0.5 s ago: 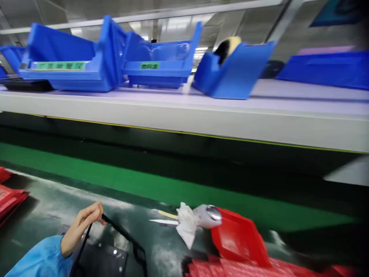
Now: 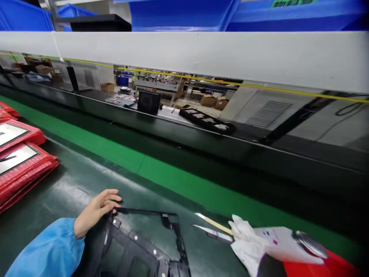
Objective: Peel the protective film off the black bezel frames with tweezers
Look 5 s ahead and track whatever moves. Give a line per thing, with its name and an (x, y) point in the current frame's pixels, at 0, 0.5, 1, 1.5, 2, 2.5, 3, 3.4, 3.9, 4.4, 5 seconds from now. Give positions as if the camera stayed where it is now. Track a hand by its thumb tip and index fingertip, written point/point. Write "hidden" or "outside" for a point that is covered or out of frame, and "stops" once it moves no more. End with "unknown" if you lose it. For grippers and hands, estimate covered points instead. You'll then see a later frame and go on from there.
black bezel frame: (144, 250) outside (121, 266) (116, 271) (117, 265) (116, 266) (124, 265) (140, 257) (143, 256) (143, 256) (140, 253)
left hand: (116, 201)/(119, 191) (103, 207)/(108, 191) (102, 203)/(108, 191) (104, 203)/(109, 192) (106, 201)/(109, 191) (106, 201)/(109, 192) (106, 204)/(112, 194) (107, 214)/(118, 209) (105, 219)/(118, 210) (106, 224)/(119, 208) (107, 220)/(118, 206)

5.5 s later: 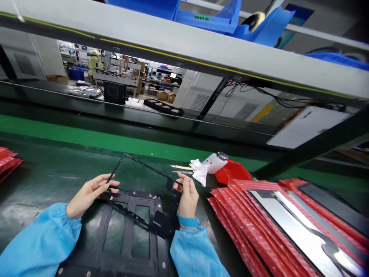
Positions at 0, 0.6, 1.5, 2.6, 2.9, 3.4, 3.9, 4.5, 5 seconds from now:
black bezel frame: (144, 195) (139, 207) (136, 239) (133, 241) (133, 241) (134, 241) stops
left hand: (111, 183)/(115, 174) (107, 180)/(107, 160) (144, 205)/(146, 206) (144, 204)/(139, 209) (141, 205)/(142, 208) (138, 210)/(146, 207) (138, 197)/(136, 205) (136, 206)/(132, 210) (136, 201)/(138, 204)
right hand: (186, 178)/(179, 174) (171, 180)/(171, 173) (152, 192)/(148, 192) (148, 195)/(144, 194) (149, 194)/(146, 193) (150, 193)/(148, 192) (150, 193)/(147, 193) (150, 193)/(146, 193) (154, 190)/(151, 187)

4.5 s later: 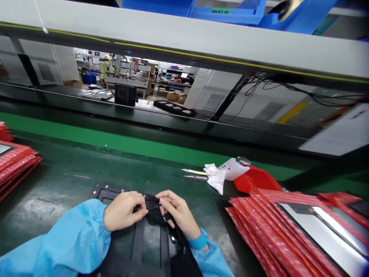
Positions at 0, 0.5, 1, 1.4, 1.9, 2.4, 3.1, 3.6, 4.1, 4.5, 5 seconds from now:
black bezel frame: (144, 245) (146, 246) (135, 222) (119, 232) (139, 229) (149, 226) (152, 222) (173, 245) (170, 233) (167, 225) (167, 225)
black slotted fixture plate: (127, 235) (127, 235) (127, 235) (127, 235) (127, 235) (123, 234) (111, 188) (93, 179) (97, 178) stops
metal tweezers: (195, 178) (195, 178) (193, 179) (201, 175) (182, 194) (194, 193) (199, 192) (200, 200) (176, 195) (156, 198) (154, 196)
left hand: (146, 210)/(142, 213) (146, 205)/(148, 208) (128, 174)/(132, 175) (108, 193)/(115, 190) (124, 197)/(129, 191) (114, 274)/(123, 238) (110, 210)/(120, 198) (92, 198)/(101, 183) (160, 272)/(170, 232) (158, 252)/(172, 231) (158, 266)/(169, 231)
right hand: (160, 198)/(157, 197) (165, 195)/(162, 191) (191, 178)/(185, 174) (199, 173)/(193, 170) (173, 189)/(171, 184) (182, 185)/(178, 185) (186, 183)/(182, 184) (187, 193)/(189, 198) (174, 196)/(166, 191) (156, 196)/(154, 202) (155, 196)/(153, 203)

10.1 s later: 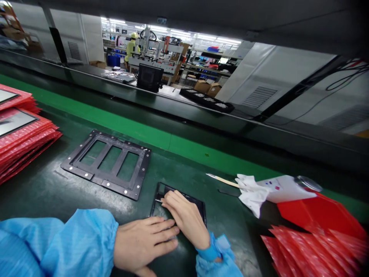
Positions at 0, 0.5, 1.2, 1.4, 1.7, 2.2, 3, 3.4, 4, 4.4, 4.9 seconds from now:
metal tweezers: (164, 202) (165, 199) (165, 203) (165, 199) (165, 199) (164, 201) (167, 207) (175, 207) (189, 210) (221, 208) (204, 196)
right hand: (165, 199)/(165, 208) (166, 199)/(165, 206) (164, 200)/(165, 209) (165, 198)/(166, 207) (165, 198)/(166, 207) (165, 200)/(162, 203) (168, 204)/(168, 212) (176, 205)/(176, 211) (187, 207)/(188, 213) (214, 204)/(211, 206) (202, 195)/(202, 196)

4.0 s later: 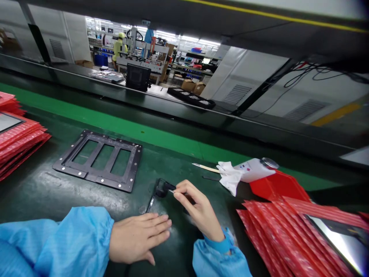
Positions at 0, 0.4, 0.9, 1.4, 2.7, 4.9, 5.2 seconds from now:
metal tweezers: (177, 194) (202, 189) (190, 182) (196, 181) (198, 180) outside (186, 214)
right hand: (175, 192)/(176, 197) (196, 186)/(195, 188) (189, 182)/(189, 182) (195, 181)/(187, 170) (193, 180)/(190, 169) outside/(243, 263) (184, 214)/(181, 206)

